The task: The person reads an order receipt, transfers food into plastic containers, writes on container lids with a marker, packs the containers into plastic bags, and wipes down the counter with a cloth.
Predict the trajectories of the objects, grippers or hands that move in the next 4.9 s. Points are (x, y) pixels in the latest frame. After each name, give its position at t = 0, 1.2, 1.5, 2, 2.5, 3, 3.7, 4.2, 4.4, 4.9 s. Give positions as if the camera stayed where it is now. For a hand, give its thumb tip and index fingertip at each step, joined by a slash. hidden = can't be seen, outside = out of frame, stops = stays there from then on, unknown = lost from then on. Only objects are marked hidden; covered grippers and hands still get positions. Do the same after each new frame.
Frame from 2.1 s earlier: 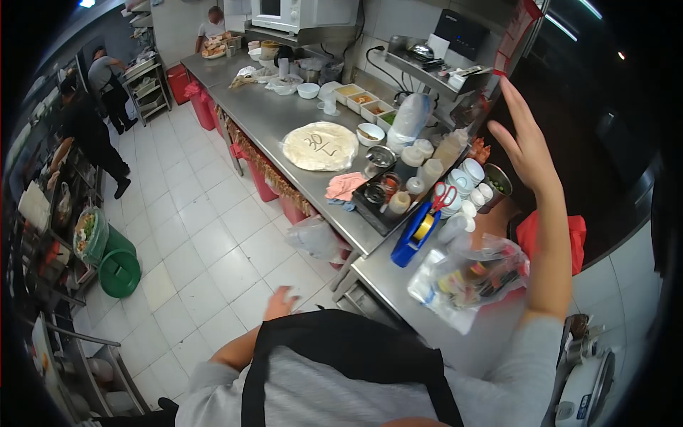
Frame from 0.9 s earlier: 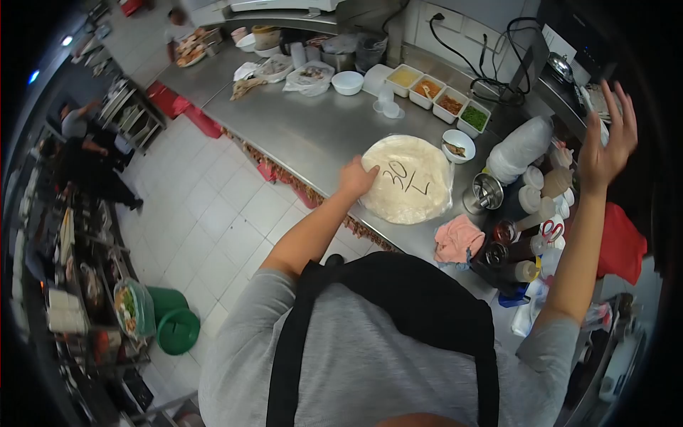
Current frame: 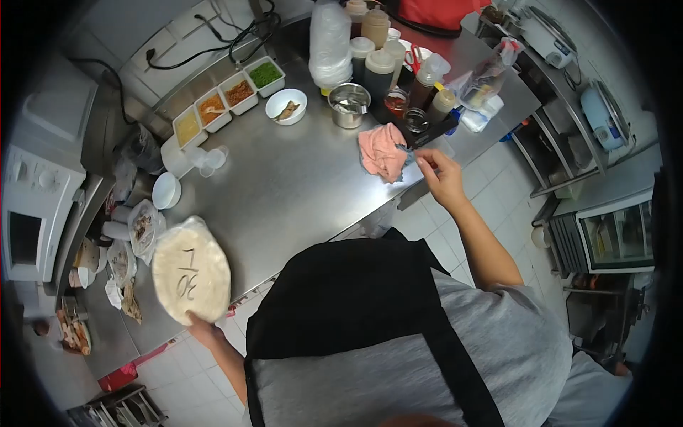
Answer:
clear bag of red-capped sauce bottles: (487, 78) (487, 78) (490, 76) (483, 76) (485, 74) (504, 74) (514, 57) (492, 47) (484, 44) (480, 49)
stack of clear plastic bags with blue print: (479, 110) (479, 110) (479, 110) (479, 110) (479, 110) (479, 110) (473, 105) (495, 82) (501, 64) (502, 101)
left hand: (188, 305)/(193, 302) (401, 176)/(398, 177) (422, 185)/(422, 185) (427, 224)/(420, 218) (425, 223)/(419, 214) (499, 151)/(495, 143) (466, 92)/(458, 83) (489, 73)/(481, 69) (495, 65)/(486, 61) (499, 127)/(482, 126)
right hand: (421, 161)/(421, 155) (528, 72)/(534, 64) (506, 49)/(500, 46) (496, 46)/(491, 48) (498, 49)/(495, 46) (519, 48)/(514, 46) (524, 35)/(523, 36) (501, 25)/(498, 26) (490, 26)/(486, 25) (514, 100)/(504, 93)

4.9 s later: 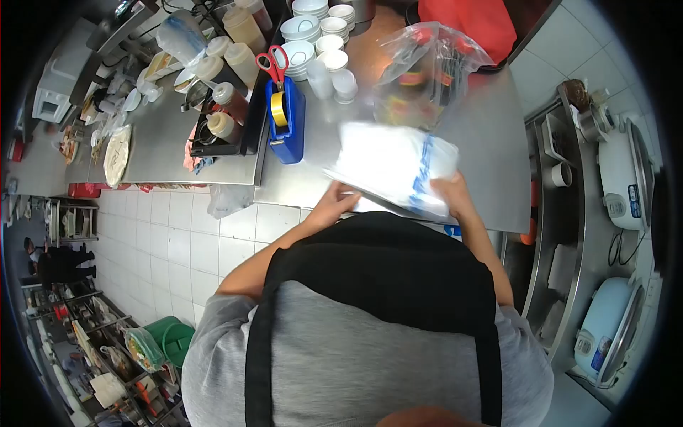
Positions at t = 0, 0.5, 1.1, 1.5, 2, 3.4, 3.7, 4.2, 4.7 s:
pink and blue cleaning cloths: (194, 153) (194, 153) (194, 153) (194, 153) (186, 142) (153, 189) (177, 176) (186, 241) (183, 244)
left hand: (358, 197)/(347, 181) (427, 84)/(412, 56) (341, 141)/(341, 132) (184, 155)/(177, 151) (189, 153)/(183, 146) (155, 262)/(152, 259) (153, 248)/(160, 241) (169, 241)/(181, 232) (161, 247)/(171, 235)
right hand: (429, 182)/(432, 163) (431, 83)/(440, 60) (462, 149)/(464, 147) (487, 166)/(488, 161) (265, 182)/(265, 180) (148, 186)/(143, 183) (178, 177)/(175, 169) (188, 243)/(175, 242) (169, 229)/(171, 226)

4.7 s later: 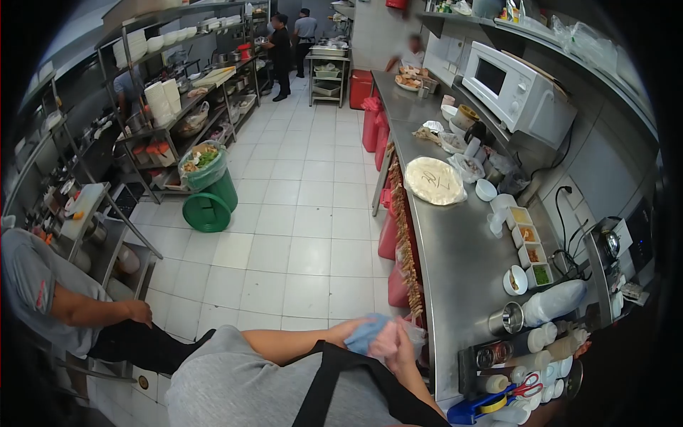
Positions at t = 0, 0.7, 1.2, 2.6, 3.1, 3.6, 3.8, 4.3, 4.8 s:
pink and blue cleaning cloths: (376, 335) (350, 348) (436, 291) (467, 324) stops
left hand: (378, 319)/(387, 324) (348, 333)/(352, 345) (454, 296)/(449, 281) outside/(324, 421) outside unknown
right hand: (396, 325)/(394, 316) (355, 349)/(355, 344) (414, 399)/(415, 401) outside outside outside/(343, 410) outside/(384, 408) (445, 418)/(463, 387) unknown

